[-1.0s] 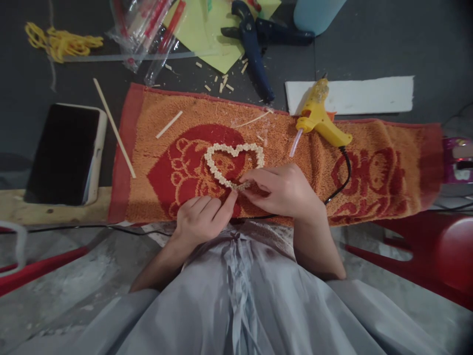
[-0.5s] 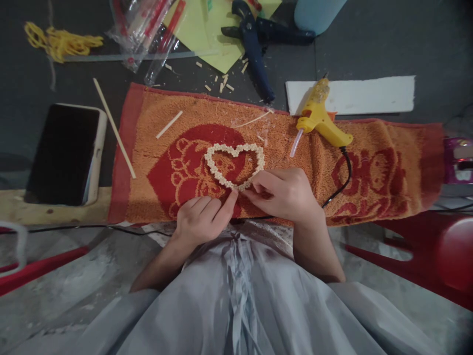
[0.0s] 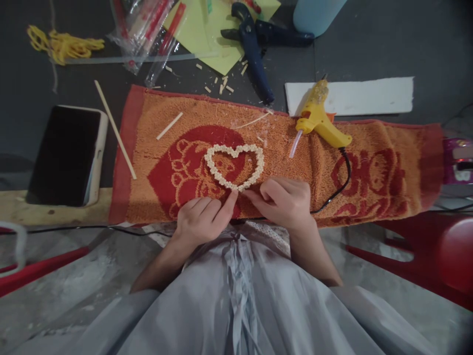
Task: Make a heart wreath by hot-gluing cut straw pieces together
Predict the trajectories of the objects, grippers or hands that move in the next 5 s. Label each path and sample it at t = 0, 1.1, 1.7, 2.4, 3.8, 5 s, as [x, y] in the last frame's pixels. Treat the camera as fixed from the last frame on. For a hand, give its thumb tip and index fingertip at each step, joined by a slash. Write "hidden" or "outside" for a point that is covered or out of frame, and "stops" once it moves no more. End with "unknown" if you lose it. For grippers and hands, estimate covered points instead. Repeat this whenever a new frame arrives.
right hand: [249, 187]/[269, 203] [248, 189]/[267, 205] [248, 189]/[268, 206] [247, 189]/[268, 205] [247, 188]/[266, 204] [245, 190]/[242, 186]

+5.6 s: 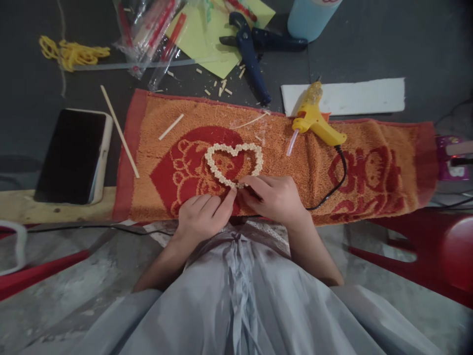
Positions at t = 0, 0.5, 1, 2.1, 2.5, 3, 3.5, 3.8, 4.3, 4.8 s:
yellow hot glue gun: [312, 116] [312, 116] [312, 116] [322, 105] [428, 78] [382, 140] [311, 147] stops
left hand: [225, 202]/[236, 189] [226, 202]/[232, 191] [228, 196]/[229, 183] [229, 194]/[230, 181] [232, 193]/[232, 178] [238, 191]/[234, 179] [237, 205]/[240, 201] [237, 192]/[238, 179] [237, 190]/[238, 185] [238, 189]/[237, 184]
right hand: [244, 188]/[242, 185] [245, 190]/[240, 178] [246, 193]/[242, 181] [324, 122]/[323, 112] [426, 101]/[402, 106] [356, 173]/[348, 158] [294, 177]/[290, 165] stops

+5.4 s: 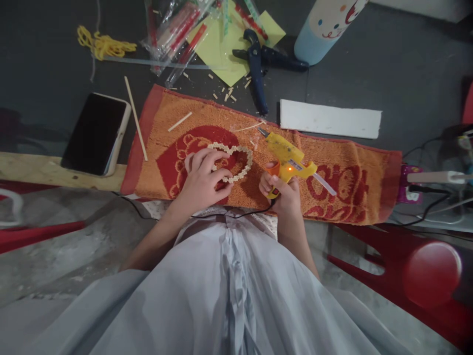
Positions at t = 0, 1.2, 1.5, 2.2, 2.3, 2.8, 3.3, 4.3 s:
yellow hot glue gun: [286, 154] [286, 154] [286, 154] [286, 155] [286, 155] [286, 155] [286, 155] [286, 166]
right hand: [271, 178]/[271, 169] [271, 177]/[269, 168] [271, 177]/[268, 167] [271, 177]/[269, 168] [271, 177]/[269, 168] [271, 177]/[270, 168] [271, 177]/[272, 170] [277, 188]/[265, 183]

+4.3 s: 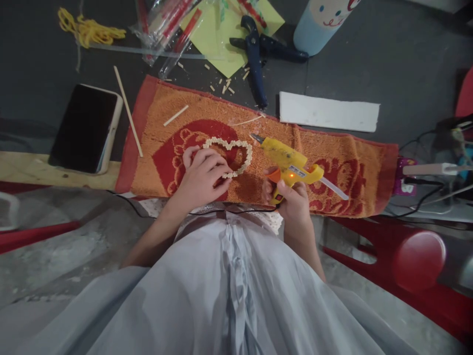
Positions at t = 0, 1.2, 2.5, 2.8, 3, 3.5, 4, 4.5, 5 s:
yellow hot glue gun: [287, 160] [266, 197] [264, 196] [263, 195] [273, 189] [294, 177] [316, 164] [291, 161] [293, 163]
right hand: [278, 182]/[266, 178] [259, 209]/[255, 222] [257, 208]/[256, 227] [257, 209]/[256, 221] unknown

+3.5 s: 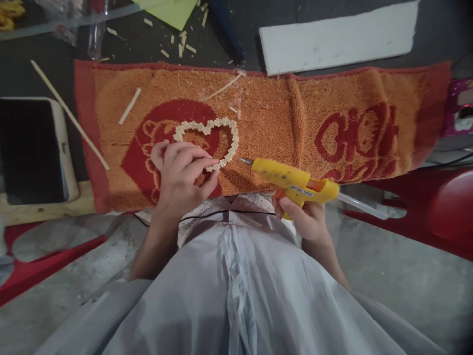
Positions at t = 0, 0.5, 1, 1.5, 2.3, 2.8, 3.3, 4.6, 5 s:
yellow hot glue gun: [297, 150] [325, 125] [289, 131] [292, 132] [292, 132] [292, 132] [292, 132] [326, 118] [420, 103]
left hand: [216, 170]/[220, 166] [214, 170]/[216, 165] [212, 170]/[214, 168] [214, 171]/[215, 168] [212, 171]/[214, 169] [212, 172]/[215, 170] [213, 171]/[214, 169] [213, 173]/[213, 164] [206, 174]/[208, 166]

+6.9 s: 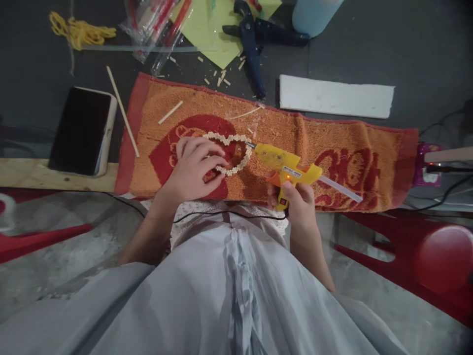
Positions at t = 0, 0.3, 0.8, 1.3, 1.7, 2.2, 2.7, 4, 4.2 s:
yellow hot glue gun: [284, 166] [286, 162] [297, 148] [295, 146] [292, 144] [278, 138] [279, 138] [291, 140] [295, 134]
left hand: [222, 173]/[226, 168] [221, 173]/[220, 170] [218, 175]/[217, 176] [217, 175]/[217, 176] [218, 177]/[217, 176] [219, 177]/[218, 176] [219, 176]/[219, 176] [218, 176]/[221, 170] [219, 176]/[219, 171]
right hand: [282, 182]/[268, 181] [284, 178]/[271, 180] [290, 164]/[278, 164] [285, 165]/[276, 163] [280, 162]/[273, 163] [270, 157]/[261, 157] [270, 157]/[261, 157] [278, 158]/[270, 150] [279, 158]/[282, 144]

